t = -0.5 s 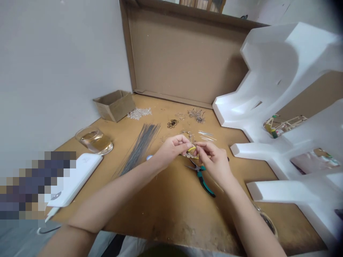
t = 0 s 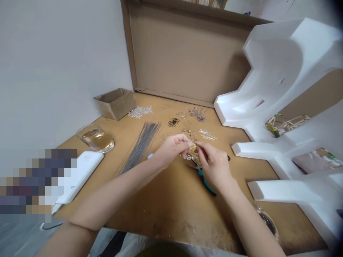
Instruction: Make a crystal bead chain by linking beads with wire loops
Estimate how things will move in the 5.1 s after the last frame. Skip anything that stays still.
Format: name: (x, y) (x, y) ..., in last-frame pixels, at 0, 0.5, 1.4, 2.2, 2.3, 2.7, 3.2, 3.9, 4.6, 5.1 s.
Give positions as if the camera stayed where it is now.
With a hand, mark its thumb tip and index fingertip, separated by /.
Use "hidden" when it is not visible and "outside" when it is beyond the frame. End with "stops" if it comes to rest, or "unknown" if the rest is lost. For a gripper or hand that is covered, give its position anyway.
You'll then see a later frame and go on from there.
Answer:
teal-handled needle-nose pliers: (200, 171) (200, 171) (200, 171) (200, 171) (200, 171) (201, 172) (218, 166) (222, 160) (222, 161) (225, 161)
left hand: (193, 143)/(190, 147) (193, 142)/(186, 148) (198, 152)/(195, 154) (196, 149)/(194, 152) (196, 149)/(194, 152) (193, 146)/(190, 148) (189, 143)/(188, 145) (190, 145)/(189, 147) (190, 145)/(189, 147) (192, 150)/(191, 151)
right hand: (199, 149)/(194, 146) (200, 150)/(194, 146) (198, 154)/(196, 156) (199, 155)/(195, 151) (202, 155)/(198, 147) (207, 188)/(203, 165) (224, 175)/(217, 164) (232, 170)/(225, 160) (232, 169)/(227, 159) (235, 167)/(231, 155)

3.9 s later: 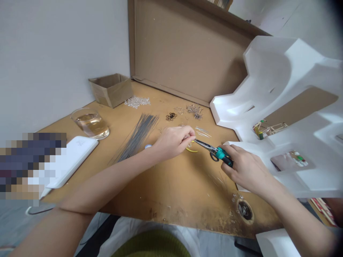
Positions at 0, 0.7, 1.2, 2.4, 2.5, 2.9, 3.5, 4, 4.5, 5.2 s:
teal-handled needle-nose pliers: (219, 153) (219, 154) (222, 154) (223, 155) (224, 156) (233, 159) (228, 172) (220, 166) (212, 160) (191, 166)
crystal bead chain: (190, 145) (190, 146) (188, 151) (187, 153) (186, 154) (184, 160) (185, 166) (183, 164) (180, 144) (197, 145)
left hand: (193, 137)/(191, 139) (193, 137)/(191, 139) (194, 142)/(192, 144) (195, 145)/(193, 148) (196, 144)/(193, 147) (197, 147)/(192, 148) (199, 153)/(193, 155) (196, 154)/(192, 155) (189, 135)/(185, 138) (204, 125)/(202, 126)
right hand: (227, 162)/(221, 154) (226, 162)/(223, 153) (230, 159)/(226, 150) (235, 161)/(226, 151) (237, 162)/(227, 151) (249, 166)/(234, 157) (245, 186)/(238, 185) (235, 173)/(232, 175) (218, 165)/(214, 163) (200, 150)/(196, 147)

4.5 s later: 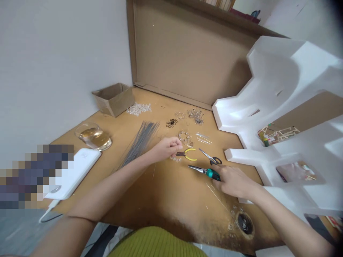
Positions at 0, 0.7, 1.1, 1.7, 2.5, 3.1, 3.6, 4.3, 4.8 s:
teal-handled needle-nose pliers: (209, 173) (188, 176) stops
crystal bead chain: (175, 158) (192, 160) (198, 153) (201, 143) (203, 146) (196, 139) (185, 136) stops
left hand: (184, 149)/(180, 151) (197, 142)/(196, 143) (200, 133)/(198, 133) (195, 132)/(195, 131) (199, 138)/(196, 139) (192, 131)/(190, 133) (185, 131)/(182, 130) (185, 129)/(184, 130) (181, 133)/(180, 134)
right hand: (214, 180)/(211, 176) (196, 164)/(192, 159) (207, 143)/(200, 150) (214, 137)/(210, 143) (216, 141)/(209, 142) (215, 138)/(209, 135) (190, 134)/(191, 133) (191, 132)/(190, 134) (189, 136)/(189, 136)

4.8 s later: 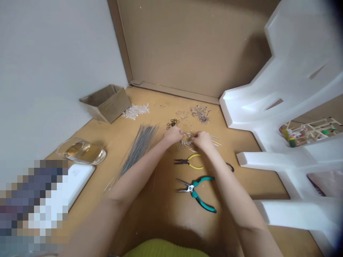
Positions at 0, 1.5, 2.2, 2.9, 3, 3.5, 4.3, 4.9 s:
crystal bead chain: (187, 140) (207, 169) (211, 169) (207, 161) (208, 158) (208, 155) (207, 155) (210, 156)
left hand: (184, 137)/(182, 138) (206, 153)/(194, 161) (210, 157)/(204, 160) (202, 145)/(200, 148) (202, 144)/(200, 150) (205, 152)/(201, 156) (204, 148)/(203, 155) (203, 148)/(205, 154)
right hand: (193, 139)/(192, 140) (229, 156)/(217, 160) (217, 162)/(210, 163) (211, 161)/(208, 155) (212, 159)/(209, 154) (214, 162)/(210, 153) (216, 154)/(211, 154) (221, 160)/(215, 162)

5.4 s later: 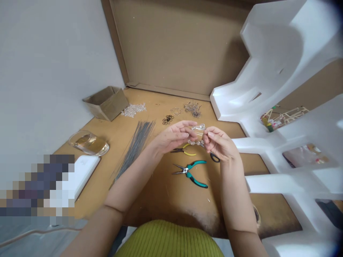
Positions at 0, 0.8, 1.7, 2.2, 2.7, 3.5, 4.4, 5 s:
crystal bead chain: (198, 134) (197, 133) (190, 139) (191, 137) (192, 143) stops
left hand: (188, 136)/(195, 125) (189, 131)/(195, 124) (189, 129)/(188, 128) (191, 127)/(189, 126) (196, 133)/(194, 131) (197, 134)/(195, 132) (195, 132)/(194, 130) (195, 134)/(197, 130)
right hand: (208, 134)/(205, 133) (206, 133)/(203, 132) (202, 131)/(197, 131) (198, 137)/(193, 134) (201, 133)/(198, 136) (201, 135)/(199, 138) (202, 134)/(200, 137) (205, 133)/(202, 138)

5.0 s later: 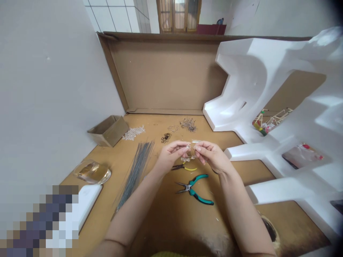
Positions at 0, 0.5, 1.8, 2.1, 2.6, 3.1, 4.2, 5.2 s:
crystal bead chain: (188, 157) (189, 154) (194, 156) (187, 159) (183, 178) (183, 180) stops
left hand: (188, 149)/(189, 145) (185, 145)/(185, 143) (185, 145)/(187, 147) (180, 152)/(182, 152) (178, 171)/(181, 170) (179, 177)/(179, 172) (180, 178)/(182, 174) (180, 174)/(179, 178)
right hand: (196, 148)/(195, 152) (197, 144)/(193, 147) (199, 144)/(194, 145) (193, 156)/(190, 156) (188, 172)/(186, 173) (189, 172)/(188, 174) (190, 170)/(188, 174) (186, 173)/(184, 177)

